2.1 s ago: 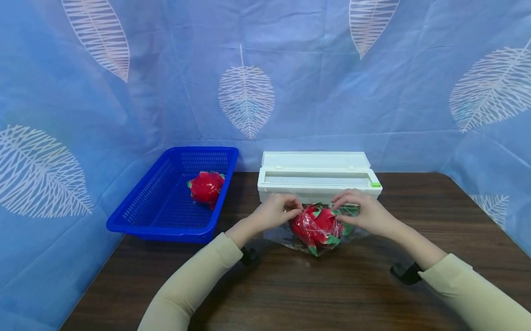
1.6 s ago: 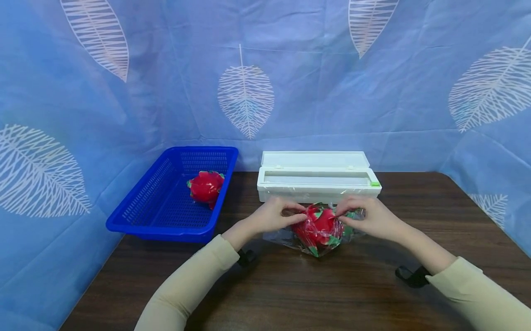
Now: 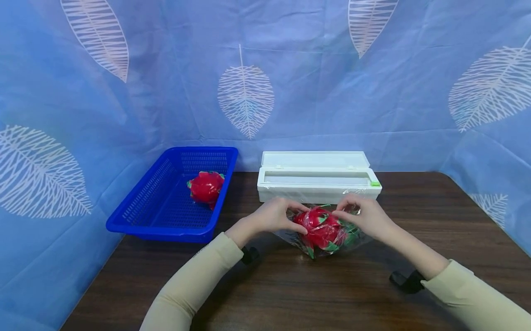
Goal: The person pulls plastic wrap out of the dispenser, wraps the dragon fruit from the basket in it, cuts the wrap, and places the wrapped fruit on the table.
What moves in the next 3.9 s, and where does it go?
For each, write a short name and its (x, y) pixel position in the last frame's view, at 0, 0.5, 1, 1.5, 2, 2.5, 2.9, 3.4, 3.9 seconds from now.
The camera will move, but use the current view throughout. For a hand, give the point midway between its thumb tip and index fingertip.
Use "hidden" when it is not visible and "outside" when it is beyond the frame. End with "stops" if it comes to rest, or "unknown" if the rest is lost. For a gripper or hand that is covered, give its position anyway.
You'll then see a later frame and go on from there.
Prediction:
red dragon fruit with green tips: (319, 229) (318, 225) (317, 221) (317, 219) (319, 217) (319, 212) stops
clear plastic wrap sheet: (320, 226) (318, 223) (317, 220) (317, 218) (320, 217) (320, 213) stops
left hand: (315, 221) (311, 215) (307, 205) (311, 211) (314, 212) (316, 204) (314, 200) (307, 204) (292, 212)
right hand: (342, 216) (338, 217) (333, 211) (333, 208) (335, 204) (334, 199) stops

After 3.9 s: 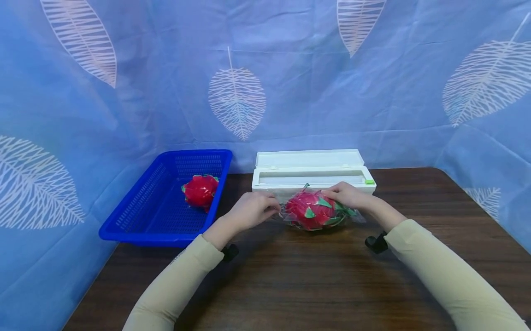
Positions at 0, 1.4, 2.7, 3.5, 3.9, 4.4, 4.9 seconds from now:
left hand: (286, 213) (300, 202) (315, 208) stops
right hand: (327, 197) (329, 199) (332, 198) (367, 216) (356, 203) (354, 194) (350, 195)

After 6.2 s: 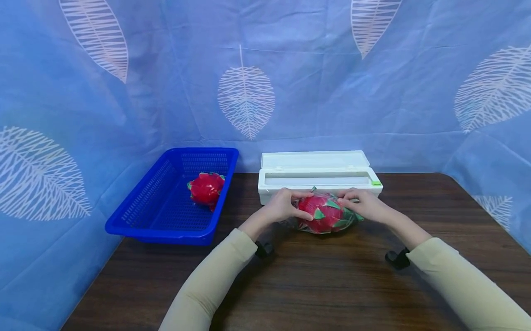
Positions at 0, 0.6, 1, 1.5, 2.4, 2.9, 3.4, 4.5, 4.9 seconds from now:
left hand: (320, 205) (318, 206) (318, 205) (314, 202) (305, 200) (283, 178) (279, 178) (304, 166) (324, 166)
right hand: (345, 206) (344, 207) (347, 209) (347, 201) (371, 183) (378, 177) (372, 181) stops

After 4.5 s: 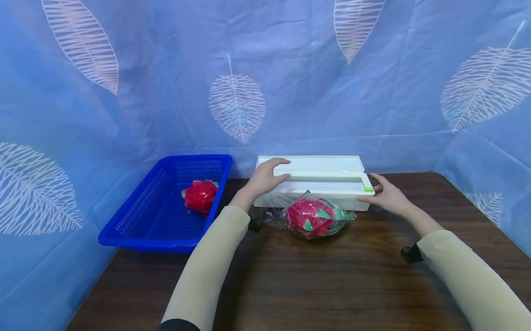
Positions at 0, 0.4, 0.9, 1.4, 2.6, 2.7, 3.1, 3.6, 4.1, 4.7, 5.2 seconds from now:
green slide cutter tab: (368, 188) (368, 188) (368, 188) (368, 188) (368, 189) (369, 188) (365, 189) (356, 188) (347, 189) (341, 188) (312, 188)
left hand: (297, 169) (316, 169) (338, 172) (363, 169) (376, 190) (376, 191) (373, 192) (363, 190) (354, 190) (345, 190) (319, 189)

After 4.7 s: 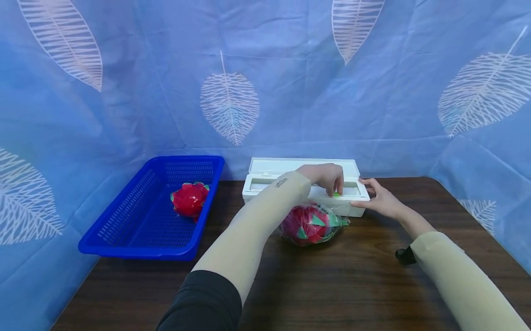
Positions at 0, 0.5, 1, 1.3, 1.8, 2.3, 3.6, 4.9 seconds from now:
green slide cutter tab: (336, 194) (308, 193) (297, 192) (276, 191) (270, 190) (264, 190) (252, 192) hidden
left hand: (340, 195) (314, 194) (302, 192) (284, 190) (276, 190) (269, 191) (261, 193) (273, 203)
right hand: (361, 191) (361, 190) (361, 190) (362, 190) (361, 190) (361, 190) (361, 188) (358, 203)

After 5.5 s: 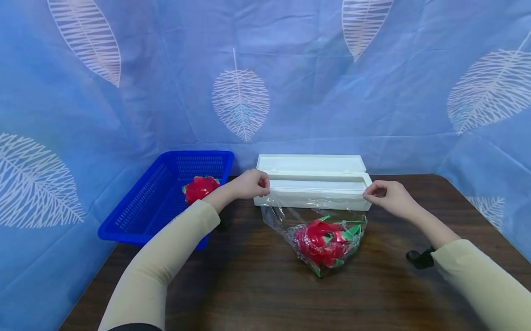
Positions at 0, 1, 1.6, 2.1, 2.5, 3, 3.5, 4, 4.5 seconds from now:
red dragon fruit with green tips: (322, 243) (323, 244) (325, 243) (323, 239) (318, 231) (318, 227) (318, 224) stops
clear plastic wrap sheet: (319, 231) (325, 242) (327, 241) (325, 237) (321, 230) (318, 227) (319, 224) stops
left hand: (275, 193) (283, 246) (321, 233) (319, 231) (312, 220) (309, 215) (309, 211) stops
right hand: (371, 197) (386, 230) (385, 229) (382, 223) (369, 218) (356, 226) (350, 207) (336, 200) (334, 198)

